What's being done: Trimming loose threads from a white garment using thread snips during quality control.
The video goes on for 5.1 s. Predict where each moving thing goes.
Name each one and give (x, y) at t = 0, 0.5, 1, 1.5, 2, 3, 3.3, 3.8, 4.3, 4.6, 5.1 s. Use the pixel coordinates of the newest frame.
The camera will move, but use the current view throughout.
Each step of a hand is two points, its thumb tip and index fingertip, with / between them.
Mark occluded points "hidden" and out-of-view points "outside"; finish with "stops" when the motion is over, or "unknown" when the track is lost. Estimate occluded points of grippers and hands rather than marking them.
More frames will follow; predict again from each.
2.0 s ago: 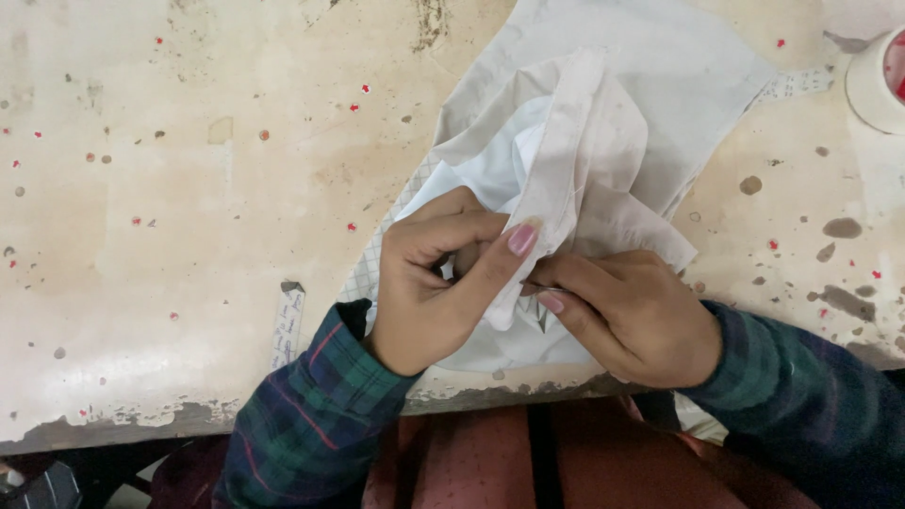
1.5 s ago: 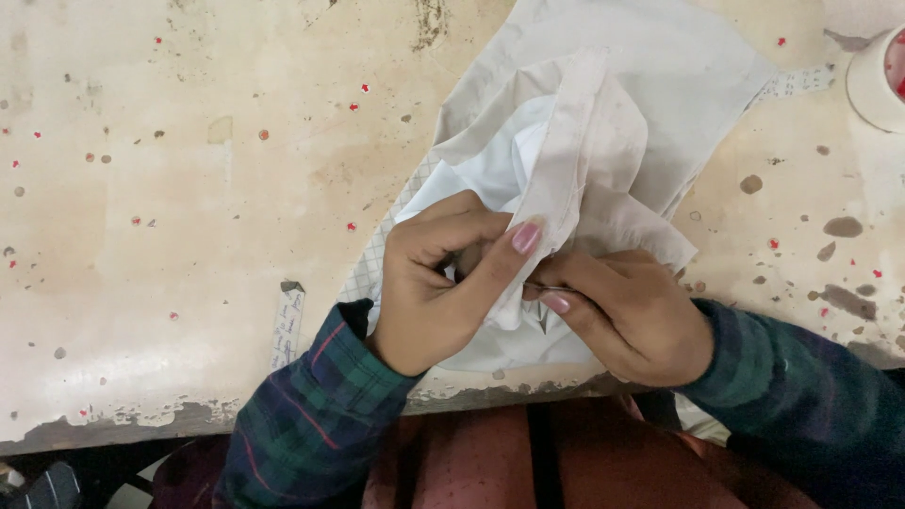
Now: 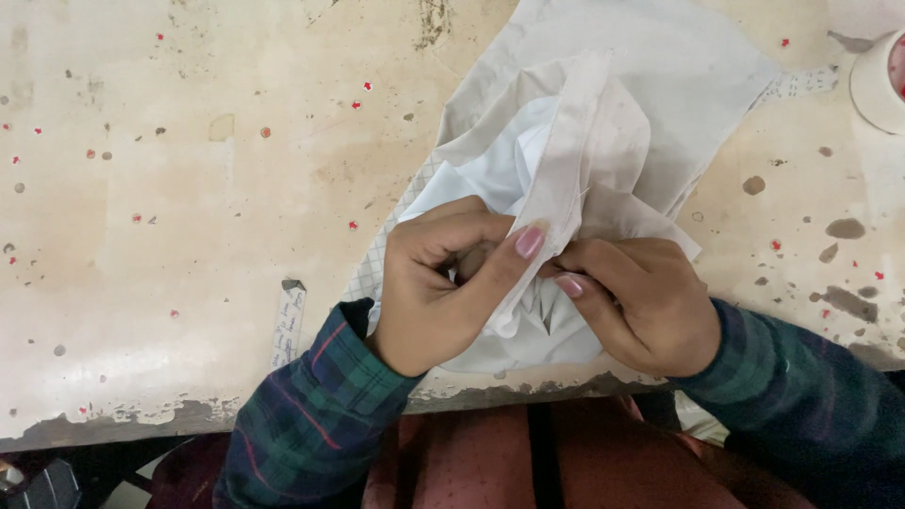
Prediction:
off-white garment with black label: (575, 170) (572, 171) (582, 173) (580, 175) (603, 179) (595, 171) (597, 167) stops
green thread snips: (568, 271) (525, 372) (623, 297) (658, 256) (779, 164) (645, 244) (617, 298) (596, 268) (596, 268) (599, 267) (586, 280)
left hand: (534, 235)/(540, 255) (531, 220)/(537, 242) (541, 231)/(552, 258) (540, 231)/(550, 262) (536, 264)/(541, 256) (536, 242)/(543, 265) (541, 245)/(537, 262) (543, 248)/(539, 261) (543, 247)/(540, 262) (543, 249)/(539, 268) (546, 246)/(535, 281)
right hand: (569, 281)/(555, 273) (527, 346)/(531, 328) (550, 275)/(559, 255) (566, 283)/(598, 211) (710, 141)/(700, 145) (585, 250)/(603, 228) (593, 293)/(567, 282) (586, 279)/(560, 260) (586, 278)/(564, 266) (589, 278)/(568, 267) (596, 285)/(564, 286)

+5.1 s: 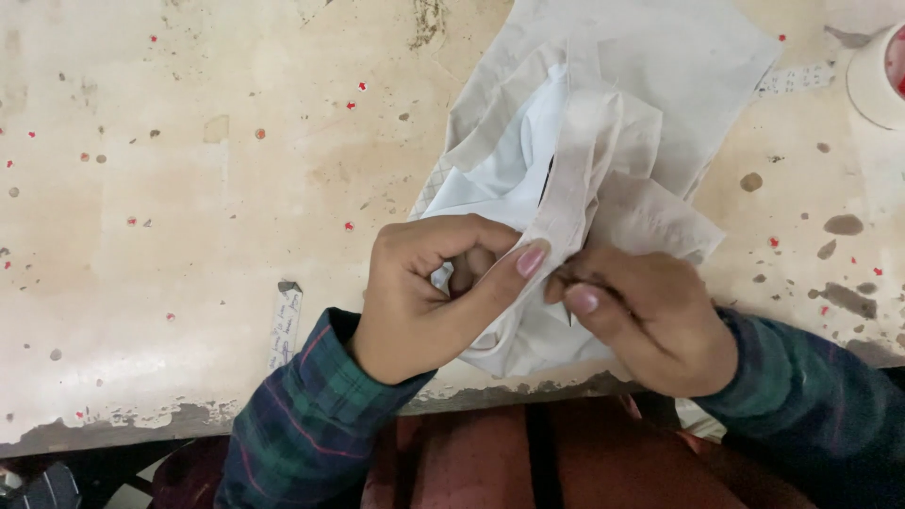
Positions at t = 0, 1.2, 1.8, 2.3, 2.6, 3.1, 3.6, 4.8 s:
green thread snips: (580, 283) (577, 280) (543, 336) (637, 295) (617, 391) (685, 249) hidden hidden
left hand: (538, 251)/(527, 285) (536, 253)/(522, 284) (538, 248)/(525, 279) (547, 256)/(546, 273) (541, 247)/(532, 277) (560, 275)/(527, 297) (530, 242)/(501, 284) (533, 247)/(506, 285)
right hand: (589, 288)/(558, 289) (573, 292)/(549, 281) (547, 322)/(544, 314) (560, 283)/(581, 263) (588, 371)/(574, 360) (605, 223)/(631, 274) (544, 320)/(530, 308) (534, 319)/(530, 308)

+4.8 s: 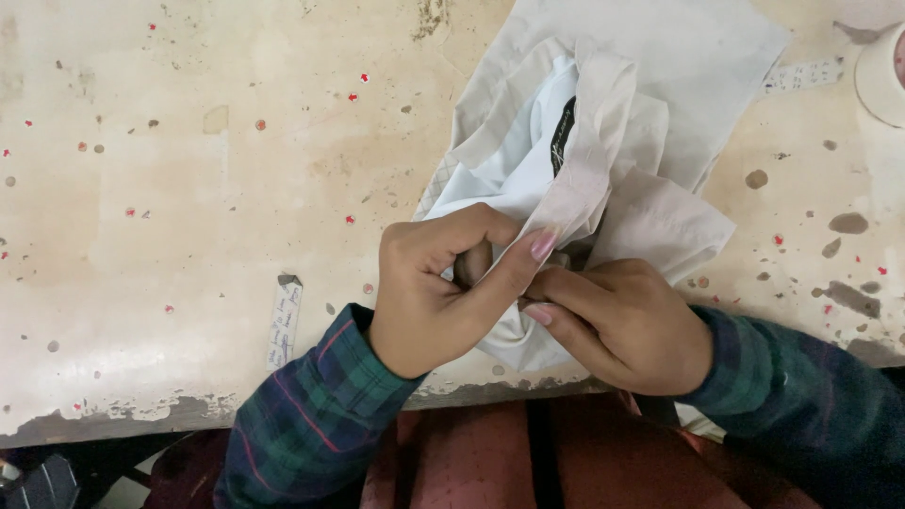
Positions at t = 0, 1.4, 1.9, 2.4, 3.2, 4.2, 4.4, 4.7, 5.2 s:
green thread snips: hidden (552, 295) (560, 293) (616, 300) (614, 260) (607, 253) (589, 299) (560, 369) (653, 261)
left hand: (540, 239)/(512, 277) (544, 240)/(510, 283) (547, 241)/(517, 282) (550, 243)/(519, 282) (545, 239)/(560, 231) (545, 243)/(553, 251) (550, 246)/(546, 269) (544, 230)/(546, 253) (553, 245)/(559, 265)
right hand: (539, 313)/(535, 302) (557, 307)/(539, 288) (563, 304)/(549, 301) (568, 298)/(575, 280) (600, 262)/(577, 257) (592, 262)/(575, 260) (580, 281)/(578, 273) (552, 348)/(554, 326) (598, 242)/(610, 227)

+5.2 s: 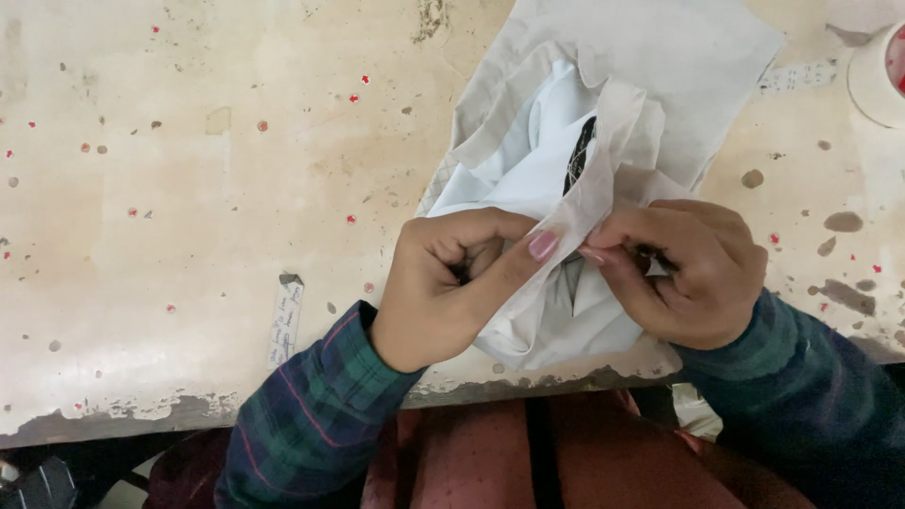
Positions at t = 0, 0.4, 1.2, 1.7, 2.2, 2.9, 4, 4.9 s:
green thread snips: (648, 259) (643, 263) (661, 226) (723, 184) (715, 175) (712, 177) (640, 255) (605, 235)
left hand: (549, 243)/(555, 263) (557, 244)/(558, 271) (541, 238)/(550, 260) (529, 248)/(496, 294) (523, 247)/(505, 301) (537, 259)/(560, 257) (543, 258)/(547, 288) (535, 245)/(561, 254)
right hand: (594, 241)/(605, 226) (614, 248)/(613, 251) (595, 212)/(615, 201) (656, 158)/(660, 148) (650, 150)/(653, 142) (648, 154)/(648, 147) (598, 246)/(611, 229) (596, 255)/(613, 212)

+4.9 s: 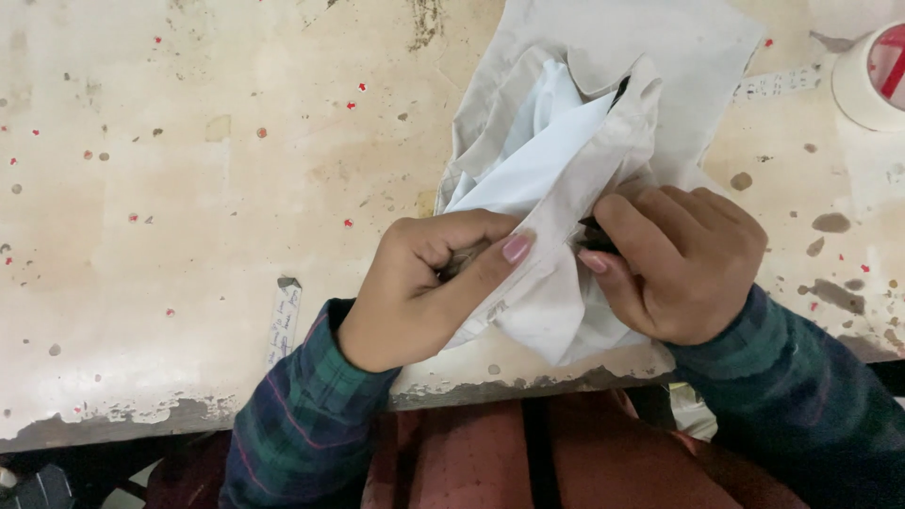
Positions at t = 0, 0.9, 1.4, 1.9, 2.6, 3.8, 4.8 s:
off-white garment with black label: (583, 170) (572, 189) (455, 187) (465, 195) (786, 489) hidden hidden
green thread snips: (597, 235) (865, 95) (847, 193) (876, 225) stops
white garment with pale label: hidden hidden hidden hidden hidden outside (476, 223)
left hand: (526, 243)/(552, 253) (382, 335)/(410, 319) (228, 322)/(195, 285) (381, 431)/(382, 391) (564, 460)/(594, 438) (371, 117)/(362, 87) unknown
right hand: (587, 253)/(603, 213) (828, 98)/(863, 67) (826, 210)/(870, 156) (500, 233)/(473, 155) outside/(763, 476) outside (864, 186)/outside

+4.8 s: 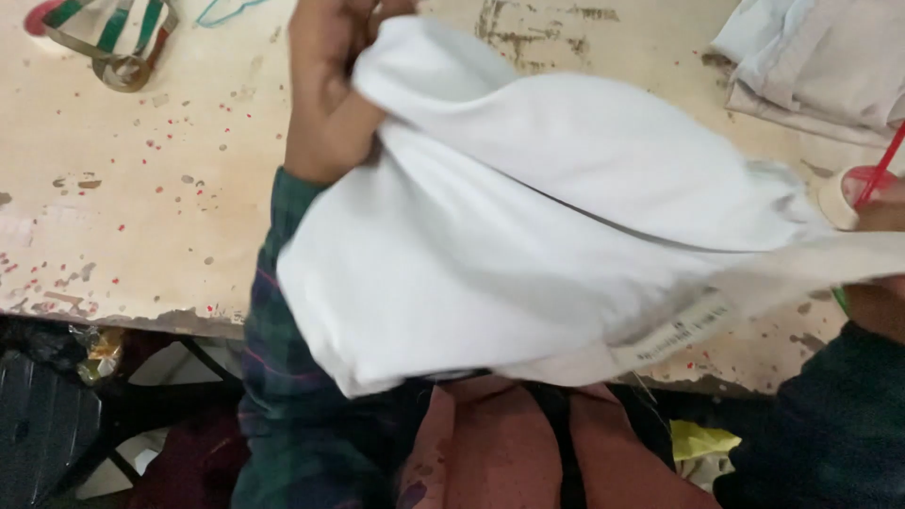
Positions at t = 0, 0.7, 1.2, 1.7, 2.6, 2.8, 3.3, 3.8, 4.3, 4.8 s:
white garment with pale label: (544, 233) (519, 230) (537, 217) (556, 203) (552, 236) (550, 249) stops
left hand: (399, 51)/(395, 7) (509, 366)/(511, 317) unknown
right hand: (821, 242)/(857, 193) (786, 276)/(772, 259) unknown

